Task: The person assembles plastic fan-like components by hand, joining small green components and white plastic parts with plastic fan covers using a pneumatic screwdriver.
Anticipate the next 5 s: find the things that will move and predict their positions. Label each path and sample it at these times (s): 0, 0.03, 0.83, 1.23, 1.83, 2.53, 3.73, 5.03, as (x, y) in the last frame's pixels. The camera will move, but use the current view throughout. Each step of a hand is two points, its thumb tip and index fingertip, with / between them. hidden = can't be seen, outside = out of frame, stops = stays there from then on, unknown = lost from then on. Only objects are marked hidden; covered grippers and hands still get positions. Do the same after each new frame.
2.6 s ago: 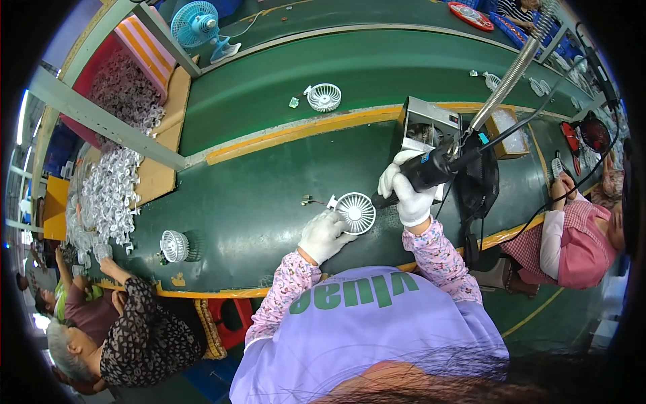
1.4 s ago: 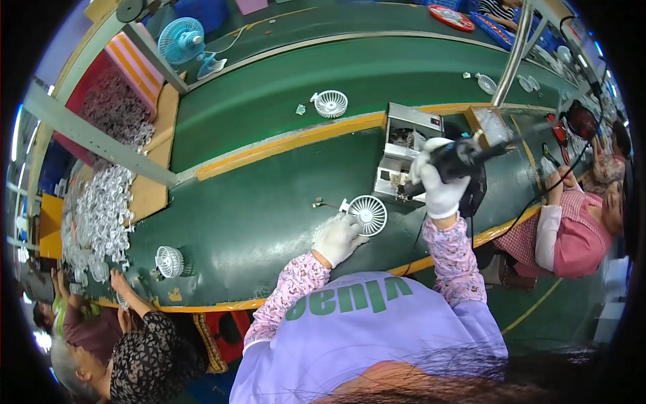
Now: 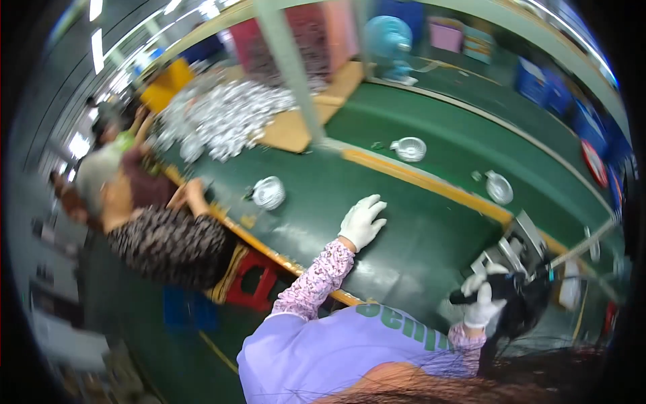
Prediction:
black hanging power screwdriver: (495, 288) (493, 284) (491, 272) (483, 263) (474, 267) (519, 258) (484, 238) (448, 241)
white fan cover with circuit board: (268, 193) (268, 193) (359, 205) (443, 253) (439, 259) (450, 263) (453, 262) hidden
left hand: (377, 221)/(378, 205) (366, 219)/(365, 203) (363, 228)/(363, 222) (415, 277)/(417, 268) (416, 280)/(417, 274) (423, 287)/(424, 279) (419, 282)/(418, 275) (420, 286)/(420, 273)
right hand: (477, 279)/(487, 265) (476, 278)/(486, 265) (472, 266)/(482, 251) (476, 275)/(475, 249) (450, 265)/(465, 251) (498, 241)/(510, 234) (465, 231)/(479, 220) (428, 241)/(439, 232)

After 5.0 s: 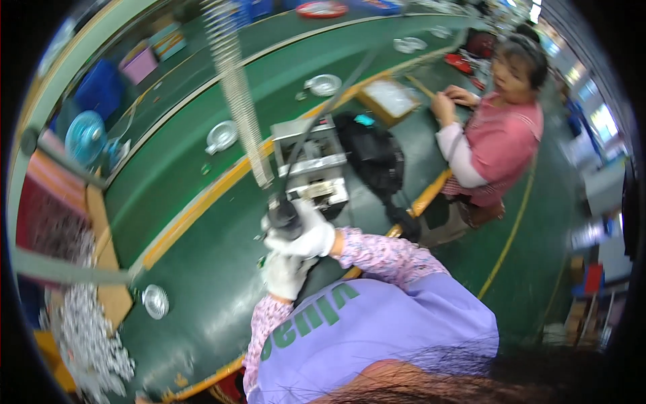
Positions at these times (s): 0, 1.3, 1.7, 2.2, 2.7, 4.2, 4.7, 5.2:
black hanging power screwdriver: (285, 219) (310, 195) (310, 195) (333, 163) (333, 163) (314, 170) (325, 195) (326, 195)
left hand: (315, 261)/(302, 254) (317, 260)/(305, 260) (319, 262)/(308, 259) (291, 257)/(285, 249) (293, 260)/(294, 252) (318, 266)/(303, 265) stops
right hand: (271, 242)/(269, 226) (285, 218)/(285, 201) (286, 221)/(285, 202) (322, 228)/(322, 212) (317, 248)/(316, 239) (307, 192)/(299, 160) (337, 196)/(293, 194) (343, 194)/(297, 194)

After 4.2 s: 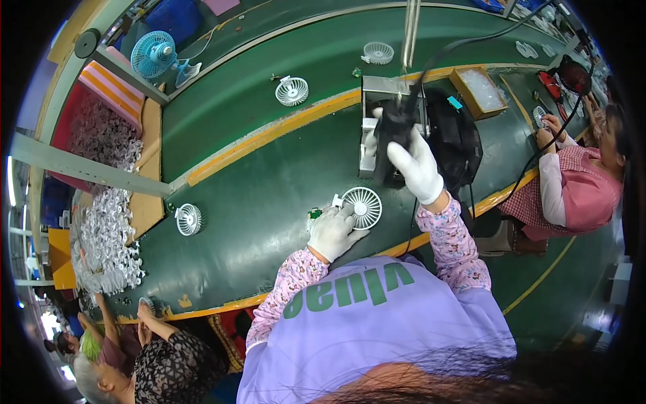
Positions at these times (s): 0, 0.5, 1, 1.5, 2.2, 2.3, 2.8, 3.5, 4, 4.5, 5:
black hanging power screwdriver: (396, 136) (399, 165) (399, 165) (392, 162) (374, 157) (375, 157) (375, 154) (390, 149) (442, 114) (433, 131) (387, 151)
white fan cover with circuit board: (360, 208) (360, 207) (359, 206) (362, 209) (362, 208) (362, 208) (363, 207) (368, 203) (367, 192) (367, 197) (365, 202)
left hand: (364, 232)/(350, 227) (364, 231)/(351, 226) (363, 231)/(351, 227) (365, 233)/(351, 227) (365, 231)/(354, 220) (365, 231)/(353, 223) (367, 231)/(356, 220) (374, 229)/(362, 217) (374, 217)/(364, 207) (373, 220)/(366, 216) (368, 225)/(357, 216)
right hand: (386, 155)/(385, 121) (414, 169)/(368, 153) (420, 170)/(371, 154) (406, 167)/(366, 150) (376, 167)/(351, 151) (376, 168)/(351, 151) (376, 167)/(351, 151) (400, 152)/(364, 136) (415, 94)/(423, 87) (415, 121)/(403, 107) (380, 177)/(360, 145)

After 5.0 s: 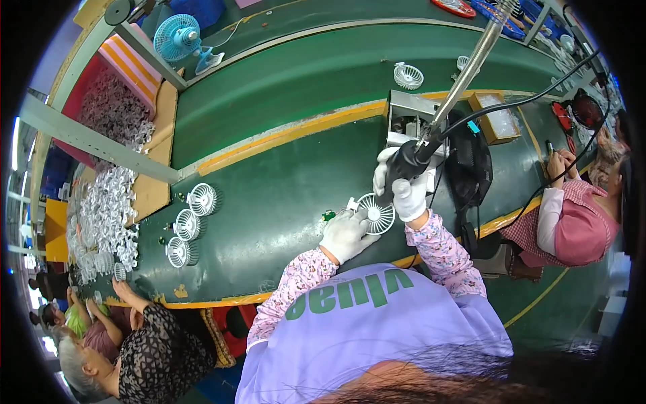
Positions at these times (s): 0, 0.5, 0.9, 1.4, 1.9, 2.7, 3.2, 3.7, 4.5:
black hanging power screwdriver: (406, 166) (386, 176) (443, 156) (390, 193) (407, 182) (396, 186) (365, 205) (406, 176) (384, 185)
white fan cover with circuit board: (374, 213) (374, 210) (377, 209) (368, 216) (375, 213) (370, 213) (383, 215) (397, 216) (409, 210)
right hand: (400, 191)/(380, 157) (381, 205)/(362, 174) (431, 181)/(419, 140) (383, 223)/(364, 188) (406, 210)/(375, 174) (402, 215)/(369, 184) (359, 236)/(350, 202) (403, 202)/(375, 172) (370, 206)/(365, 187)

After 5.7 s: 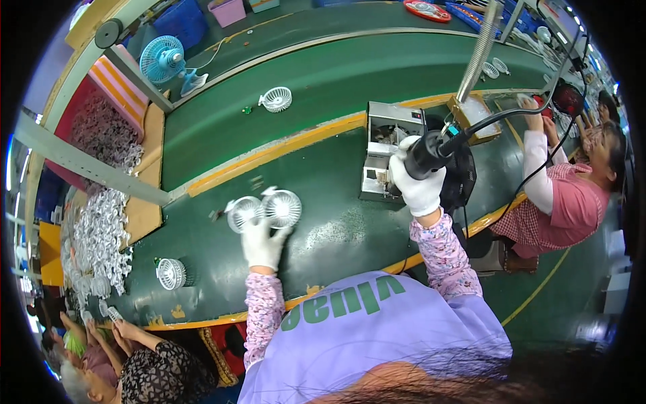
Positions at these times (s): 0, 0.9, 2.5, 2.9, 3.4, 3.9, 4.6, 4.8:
black hanging power screwdriver: (425, 158) (390, 189) (439, 169) (402, 180) (374, 190) (436, 164) (351, 197) (405, 179)
white fan cover with circuit board: (282, 208) (362, 221) (376, 250) (376, 250) (376, 250) (376, 250) (376, 250) (371, 246)
white fan cover with circuit board: (245, 215) (324, 206) (344, 221) (349, 219) (349, 220) (356, 220) (352, 212) (351, 211)
left hand: (287, 230)/(273, 225) (363, 244)/(346, 236) (369, 271)/(363, 253) (372, 270)/(366, 251) (373, 271)/(367, 251) (375, 273)/(370, 253) (374, 271)/(368, 253) (366, 263)/(359, 243)
right hand: (391, 161)/(400, 148) (360, 200)/(367, 185) (396, 169)/(413, 151) (363, 192)/(373, 173) (343, 201)/(348, 186) (396, 165)/(411, 150) (327, 211)/(330, 196) (372, 184)/(378, 166)

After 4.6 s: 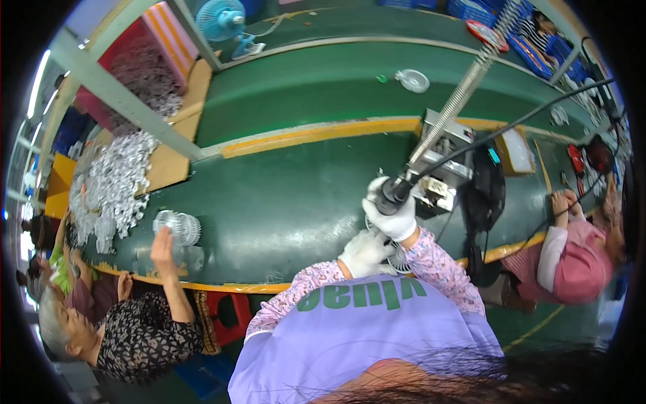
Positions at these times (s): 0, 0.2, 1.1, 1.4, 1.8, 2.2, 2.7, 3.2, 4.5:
black hanging power screwdriver: (393, 196) (448, 192) (450, 186) (454, 194) (475, 167) (477, 187) (438, 183) (472, 187) (445, 199)
white fan cover with circuit board: (401, 259) (398, 248) (323, 95) stops
white fan cover with circuit board: (382, 212) (382, 210) (273, 99) stops
stacked white fan covers with circuit boards: (185, 229) (185, 229) (189, 226) (269, 203) (396, 225) (397, 224) (397, 224) (390, 217) (389, 215)
left hand: (391, 274)/(390, 255) (386, 264)/(384, 244) (192, 217)/(188, 217) (281, 209)/(270, 196) (384, 249)/(381, 239) (391, 250)/(385, 243) (392, 250)/(382, 244) (389, 243)/(380, 239) (386, 237)/(375, 231)
right hand: (366, 204)/(372, 190) (416, 188)/(425, 173) (419, 194)/(425, 175) (423, 195)/(435, 176) (444, 161)/(456, 153) (436, 185)/(449, 170) (402, 193)/(414, 175) (433, 180)/(449, 165) (398, 201)/(412, 180)

